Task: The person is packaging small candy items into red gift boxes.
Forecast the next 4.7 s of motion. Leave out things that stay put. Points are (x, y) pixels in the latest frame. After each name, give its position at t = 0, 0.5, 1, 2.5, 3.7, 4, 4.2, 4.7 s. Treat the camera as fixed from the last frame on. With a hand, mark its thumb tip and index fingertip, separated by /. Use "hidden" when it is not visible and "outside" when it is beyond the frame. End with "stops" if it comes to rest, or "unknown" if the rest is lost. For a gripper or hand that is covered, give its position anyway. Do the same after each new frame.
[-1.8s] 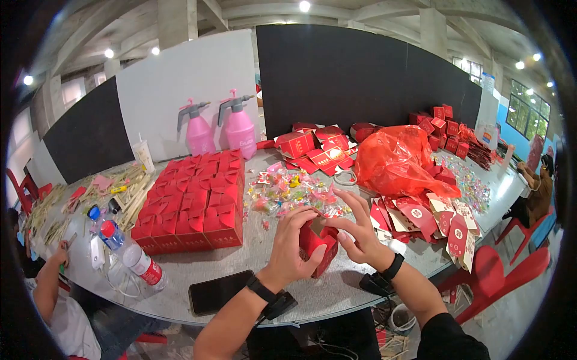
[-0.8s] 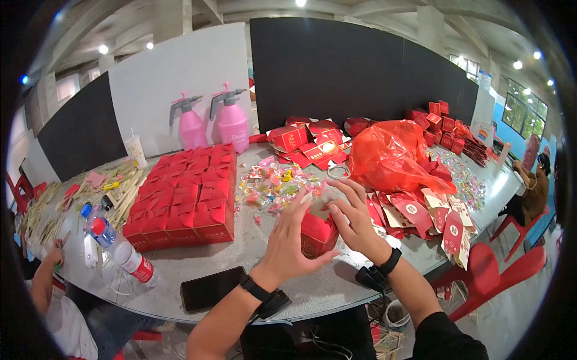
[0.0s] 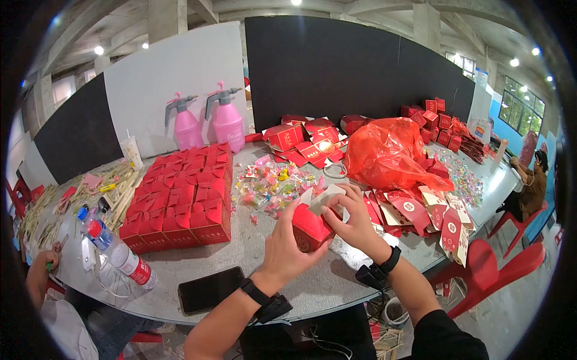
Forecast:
left hand: (328, 242)/(295, 197) (330, 250)/(312, 204) (324, 249)/(332, 216) (321, 243)/(317, 211) (328, 242)/(300, 204) (328, 241)/(299, 204) stops
right hand: (323, 212)/(328, 205) (334, 195)/(328, 206) (329, 202)/(326, 205) (335, 200)/(326, 191) (326, 207)/(318, 197) (325, 210)/(315, 199) (325, 211)/(314, 199) (325, 219)/(311, 200)

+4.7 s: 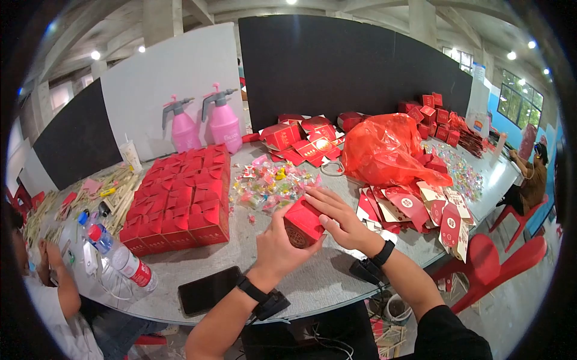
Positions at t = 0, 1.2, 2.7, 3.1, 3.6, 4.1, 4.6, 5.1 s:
red paper gift box: (304, 224) (254, 172) (181, 186) (185, 185) (192, 184) stops
left hand: (323, 238)/(290, 202) (241, 184)/(243, 175) (190, 196)/(155, 194) (193, 196)/(162, 193) (200, 196)/(166, 189) (202, 197)/(166, 189) (205, 196)/(167, 188) (200, 196)/(165, 188)
right hand: (321, 217)/(306, 198) (324, 163)/(321, 127) (230, 171)/(228, 166) (236, 195)/(238, 191) (240, 219)/(236, 208) (246, 167)/(249, 158) (240, 166)/(257, 170) (235, 223)/(232, 211)

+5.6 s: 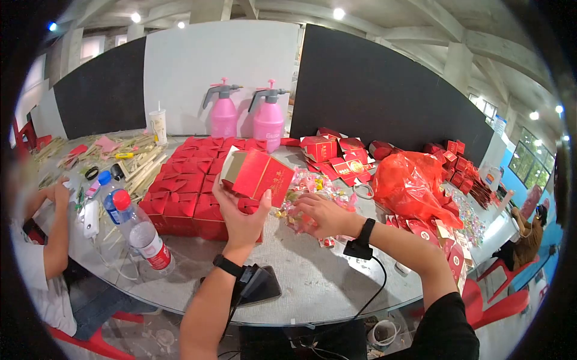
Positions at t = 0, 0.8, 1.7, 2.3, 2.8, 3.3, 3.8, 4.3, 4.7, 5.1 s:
red paper gift box: (258, 176) (268, 181) (275, 188) (317, 223) (314, 230) (314, 229) (321, 216) (332, 241) (332, 240) (336, 236)
handful of wrapped candies: hidden (304, 182) (298, 218) (348, 168) (313, 192) (314, 200) (318, 220) hidden hidden hidden
left hand: (268, 193)/(227, 170) (277, 198)/(234, 170) (282, 206)/(242, 175) (316, 243)/(303, 194) (319, 242)/(298, 199) (322, 241)/(301, 194) (313, 240)/(309, 194) (328, 259)/(323, 202) (328, 261)/(323, 206) (329, 262)/(326, 206)
right hand: (300, 228)/(294, 211) (307, 182)/(307, 177) (290, 229)/(300, 221) (351, 153)/(343, 159) (313, 195)/(311, 191) (318, 207)/(314, 196) (367, 156)/(351, 168) (354, 243)/(347, 230) (358, 232)/(348, 224) (384, 217)/(365, 214)

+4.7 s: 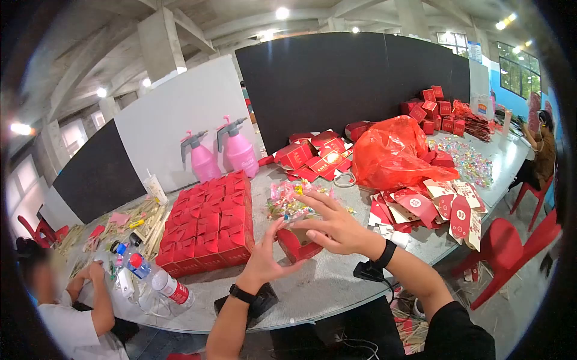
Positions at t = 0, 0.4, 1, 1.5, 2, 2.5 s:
red paper gift box: (299, 243) (303, 239) (302, 257) stops
left hand: (304, 262)/(280, 217) (305, 263)/(284, 216) (293, 251)/(286, 225) (293, 246)/(278, 216) (290, 249)/(294, 227) (291, 249)/(288, 227)
right hand: (309, 233)/(300, 228) (334, 210)/(318, 212) (310, 249)/(307, 242) (312, 238)/(311, 227) (310, 241)/(300, 226) (308, 240)/(300, 229)

